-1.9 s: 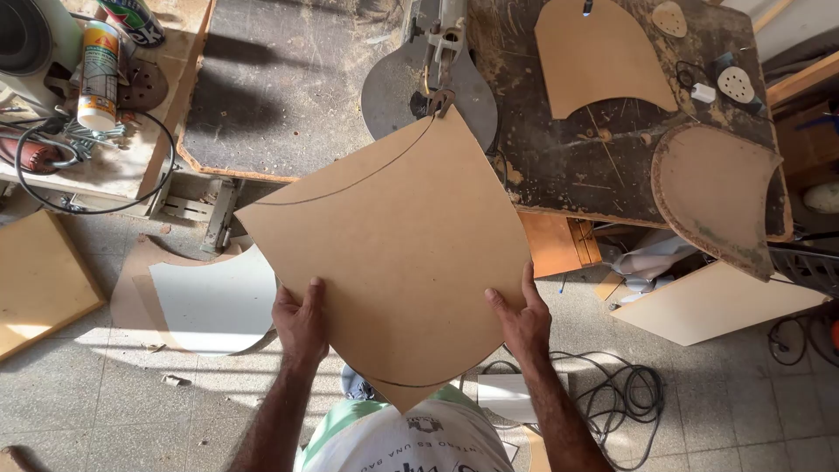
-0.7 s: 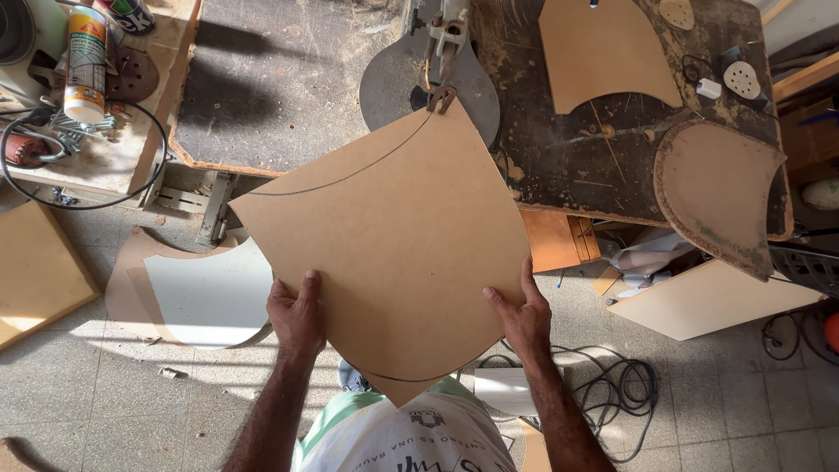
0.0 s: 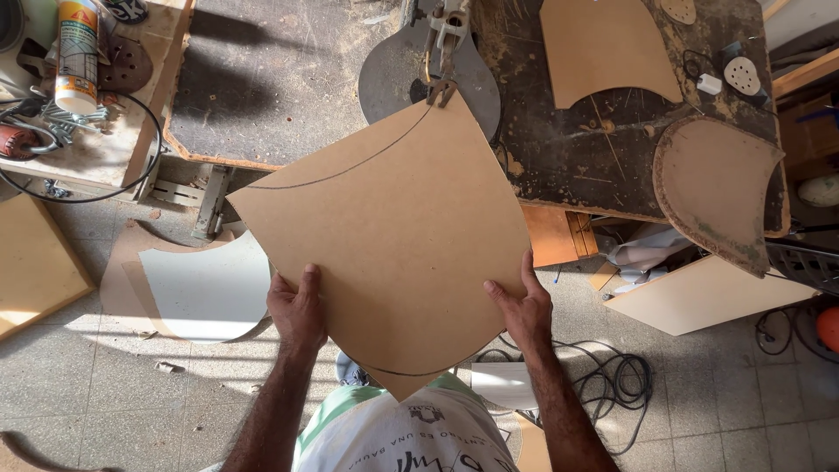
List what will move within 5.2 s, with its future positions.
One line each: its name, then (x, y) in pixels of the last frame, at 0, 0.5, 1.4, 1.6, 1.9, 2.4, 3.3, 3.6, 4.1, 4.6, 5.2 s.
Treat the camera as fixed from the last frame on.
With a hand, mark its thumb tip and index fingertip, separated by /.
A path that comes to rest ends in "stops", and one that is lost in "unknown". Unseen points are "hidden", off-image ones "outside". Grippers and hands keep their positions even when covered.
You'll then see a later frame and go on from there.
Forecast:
tan MDF board with drawn curved lines: (395, 239) (399, 238) (415, 240) (422, 242) (434, 238) (454, 232) (468, 226) (472, 224) (474, 219) (476, 217) (479, 211)
left hand: (312, 258)/(308, 269) (316, 260)/(312, 271) (336, 272)/(335, 284) (346, 279)/(349, 280) (341, 311)/(265, 241) (304, 260)/(327, 220) (324, 283)/(347, 231) (329, 283)/(350, 232) (332, 280)/(354, 230) (337, 279)/(358, 228) (342, 278)/(363, 227)
right hand: (484, 284)/(524, 254) (489, 279)/(527, 248) (499, 286)/(546, 257) (457, 343)/(516, 302) (475, 335)/(532, 294) (493, 318)/(544, 282) (511, 299)/(557, 263) (515, 297)/(559, 261) (519, 294)/(561, 257) (522, 289)/(564, 253) (528, 281)/(567, 244)

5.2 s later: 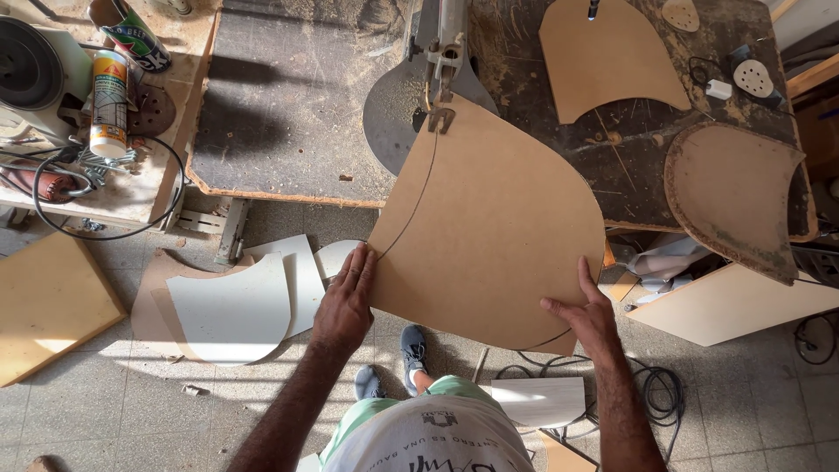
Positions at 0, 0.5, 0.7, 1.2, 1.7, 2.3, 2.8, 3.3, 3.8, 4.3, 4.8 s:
tan MDF board with drawn curved lines: (486, 231) (493, 225) (493, 224) (496, 216) (499, 210) (504, 203) (503, 198) (504, 191) (504, 185) (506, 177) (508, 171)
left hand: (356, 302)/(374, 251) (365, 300)/(381, 252) (363, 298)/(383, 250) (375, 292)/(392, 246) (392, 288)/(400, 247) (398, 282)/(405, 242) (400, 278)/(405, 238) (400, 272)/(406, 232) (401, 266)/(407, 227) (409, 263)/(413, 223) (418, 260)/(420, 219)
right hand: (540, 299)/(578, 260) (546, 286)/(582, 248) (548, 286)/(583, 246) (554, 277)/(589, 237) (492, 328)/(510, 254) (508, 306)/(481, 252) (507, 300)/(482, 247) (509, 293)/(482, 241) (511, 286)/(483, 235) (518, 275)/(489, 227) (505, 274)/(485, 223)

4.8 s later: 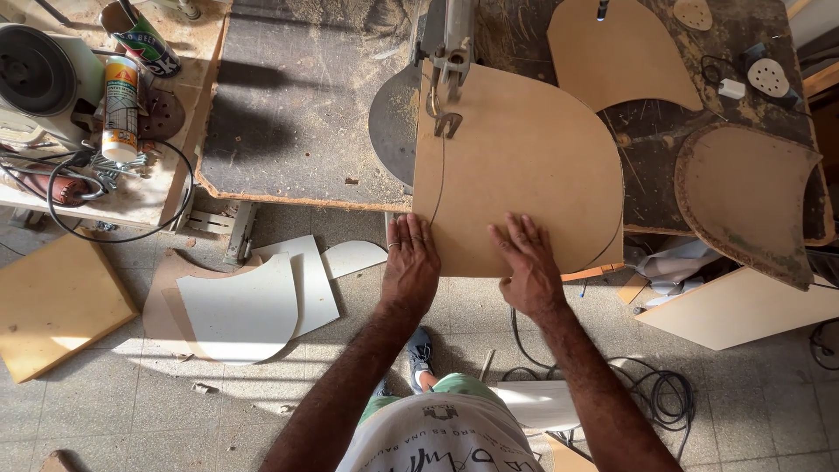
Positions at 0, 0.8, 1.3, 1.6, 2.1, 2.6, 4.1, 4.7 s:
tan MDF board with drawn curved lines: (514, 176) (516, 165) (515, 157) (514, 152) (512, 146) (510, 141) (509, 126) (508, 121)
left hand: (423, 265)/(425, 224) (428, 258)/(431, 218) (430, 252)/(432, 211) (429, 247)/(433, 207) (424, 243)/(432, 202) (426, 238)/(432, 196) (424, 227)/(432, 181) (430, 226)/(433, 175)
right hand: (511, 279)/(491, 228) (503, 269)/(476, 224) (503, 262)/(477, 216) (467, 266)/(478, 213) (465, 256)/(476, 207) (465, 250)/(477, 201) (468, 231)/(477, 185) (466, 222)/(467, 187)

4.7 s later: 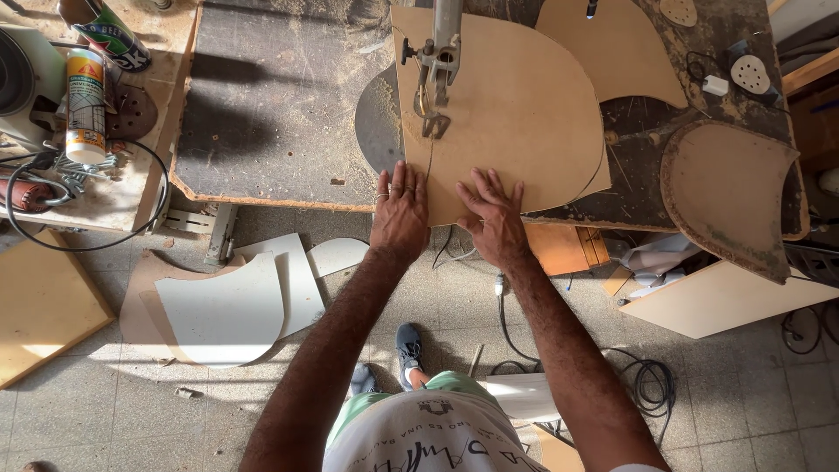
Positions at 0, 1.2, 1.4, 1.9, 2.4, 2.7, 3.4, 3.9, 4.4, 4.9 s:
tan MDF board with drawn curved lines: (497, 119) (492, 107) (491, 106) (491, 102) (490, 97) (489, 94) (485, 89) (484, 86) (482, 80) (479, 77)
left hand: (419, 227)/(421, 175) (395, 202)/(415, 165) (396, 202)/(415, 164) (395, 201)/(415, 159) (395, 194)/(416, 154) (396, 192)/(416, 152) (396, 187)/(416, 148) stops
right hand: (455, 223)/(455, 186) (454, 214)/(457, 174) (456, 212)/(457, 173) (456, 208)/(458, 168) (455, 202)/(458, 163) (454, 199)/(457, 161) (457, 194)/(458, 156) (458, 190)/(457, 152) (459, 186)/(458, 149) (462, 181)/(459, 144)

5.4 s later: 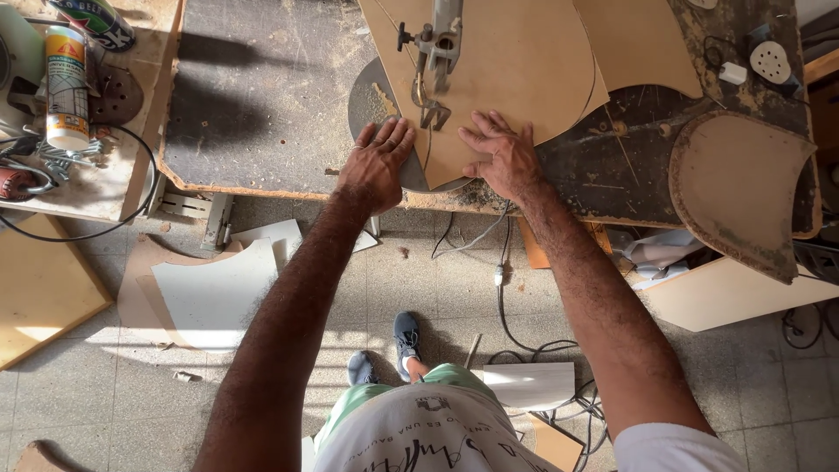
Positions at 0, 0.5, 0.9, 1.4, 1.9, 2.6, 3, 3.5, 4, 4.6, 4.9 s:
tan MDF board with drawn curved lines: (478, 60) (478, 58) (477, 57) (472, 51) (473, 47) (470, 39) (466, 36) (462, 31) (460, 28) (460, 25) (452, 13)
left hand: (390, 181)/(414, 129) (392, 176)/(414, 125) (392, 178)/(415, 123) (391, 169)/(414, 121) (386, 153)/(410, 108) (390, 148)/(412, 104) (391, 149)/(411, 101) (396, 144)/(413, 94) (396, 141)/(413, 94) (393, 139)/(414, 92) (389, 144)/(409, 97)
right hand: (461, 170)/(460, 130) (465, 165)/(460, 126) (463, 163)/(459, 123) (464, 160)/(458, 122) (464, 156)/(457, 119) (465, 149)/(459, 110) (465, 144)/(457, 106) (469, 144)/(459, 102) (470, 140)/(458, 98) (468, 140)/(460, 97) (527, 87)/(571, 93)

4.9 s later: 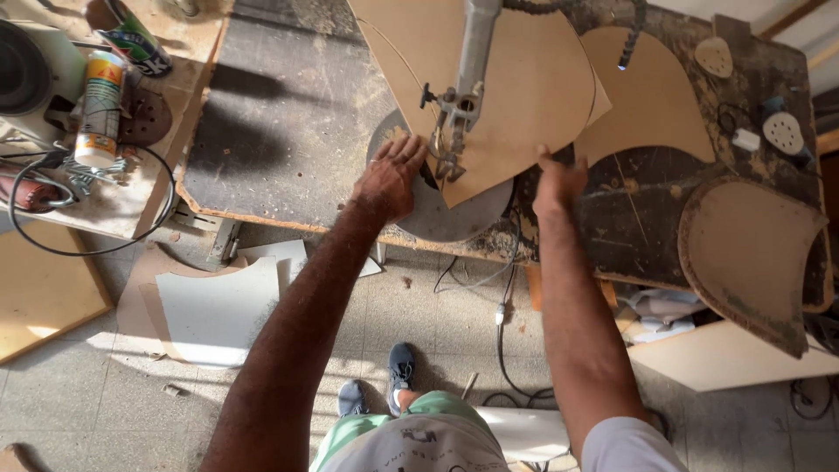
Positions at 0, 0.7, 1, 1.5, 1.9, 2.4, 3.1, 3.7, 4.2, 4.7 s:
tan MDF board with drawn curved lines: (475, 72) (484, 102) (500, 136) (515, 195) (513, 236) (492, 301) (452, 324) (421, 313) (354, 344) (398, 365)
left hand: (403, 191)/(427, 147) (397, 208)/(427, 166) (395, 234)/(431, 191) (391, 276)/(426, 239) (423, 324)/(421, 317) (378, 357)/(380, 360) (362, 364)/(374, 363) (311, 332)/(319, 341) (258, 362)/(283, 392) (304, 351)/(291, 357)
right hand: (542, 143)/(585, 152) (543, 167)/(547, 161) (547, 204)/(550, 200) (544, 271)/(547, 266) (529, 322)/(534, 317) (483, 394)/(488, 387) (429, 464)/(423, 463) (511, 409)/(516, 399) (440, 450)/(473, 429) (533, 396)/(531, 391)

